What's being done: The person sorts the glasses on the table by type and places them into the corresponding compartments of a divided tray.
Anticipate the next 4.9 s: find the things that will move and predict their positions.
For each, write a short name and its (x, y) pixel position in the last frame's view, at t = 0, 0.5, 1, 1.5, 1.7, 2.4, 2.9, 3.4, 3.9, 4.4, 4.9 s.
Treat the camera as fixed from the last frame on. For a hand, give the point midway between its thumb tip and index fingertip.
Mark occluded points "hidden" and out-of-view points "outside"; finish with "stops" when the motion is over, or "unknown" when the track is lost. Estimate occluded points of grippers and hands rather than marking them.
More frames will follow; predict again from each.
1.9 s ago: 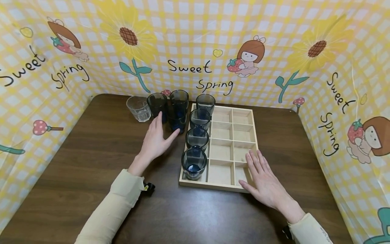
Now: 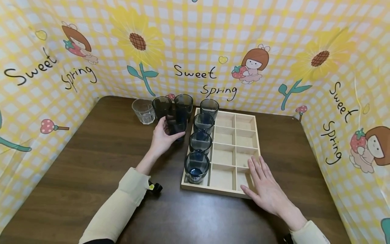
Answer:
dark tinted glass: (177, 123) (175, 119) (185, 115) (200, 112) (208, 110) (225, 103) (229, 104) (229, 107) (229, 110) stops
left hand: (172, 125) (171, 119) (180, 114) (194, 109) (203, 106) (218, 99) (223, 97) (223, 102) (222, 106) (223, 108) (222, 109)

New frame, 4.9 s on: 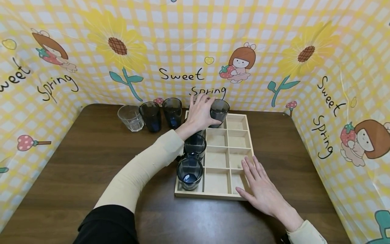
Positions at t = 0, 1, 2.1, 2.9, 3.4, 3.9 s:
left hand: (212, 110) (211, 112) (210, 111) (198, 98) (171, 95) (168, 103)

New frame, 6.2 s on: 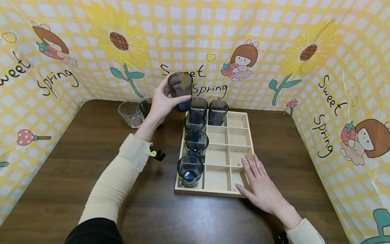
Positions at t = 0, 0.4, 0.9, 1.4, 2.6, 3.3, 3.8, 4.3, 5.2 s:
dark tinted glass: (181, 91) (191, 92) (211, 104) (215, 116) (218, 126) stops
left hand: (178, 84) (187, 83) (206, 94) (209, 109) (214, 122) stops

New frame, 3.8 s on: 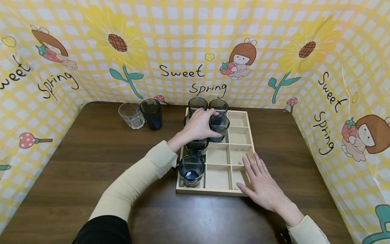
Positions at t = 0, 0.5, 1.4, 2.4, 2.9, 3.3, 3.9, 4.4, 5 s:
dark tinted glass: (151, 114) (151, 114) (151, 114) (151, 114) (151, 114) (151, 114) (153, 114) (160, 112) (169, 112)
left hand: (213, 125) (214, 123) (214, 124) (168, 107) (149, 104) (147, 105) (148, 111) (158, 110) (167, 109)

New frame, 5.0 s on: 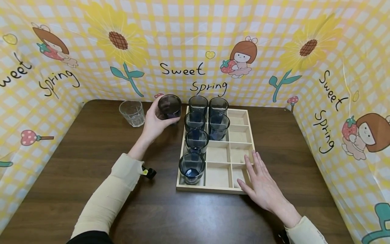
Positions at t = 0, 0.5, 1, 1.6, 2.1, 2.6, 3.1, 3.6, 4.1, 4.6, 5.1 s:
dark tinted glass: (169, 109) (171, 103) (183, 102) (214, 121) (225, 136) (224, 138) (223, 140) (221, 141) (221, 143) stops
left hand: (167, 107) (167, 98) (178, 95) (210, 113) (221, 132) (220, 136) (218, 138) (215, 139) (215, 141) stops

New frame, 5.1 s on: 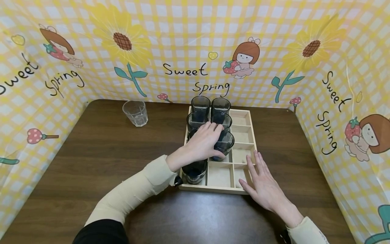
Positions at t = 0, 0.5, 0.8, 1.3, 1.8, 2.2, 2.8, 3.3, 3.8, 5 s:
clear faceted glass: (136, 114) (136, 114) (136, 114) (136, 114) (136, 114) (138, 113) (154, 109) (175, 102) (202, 99) (247, 106)
left hand: (217, 143) (209, 125) (172, 106) (136, 106) (127, 107) (130, 107) (149, 100) (170, 89) (197, 86) (240, 97)

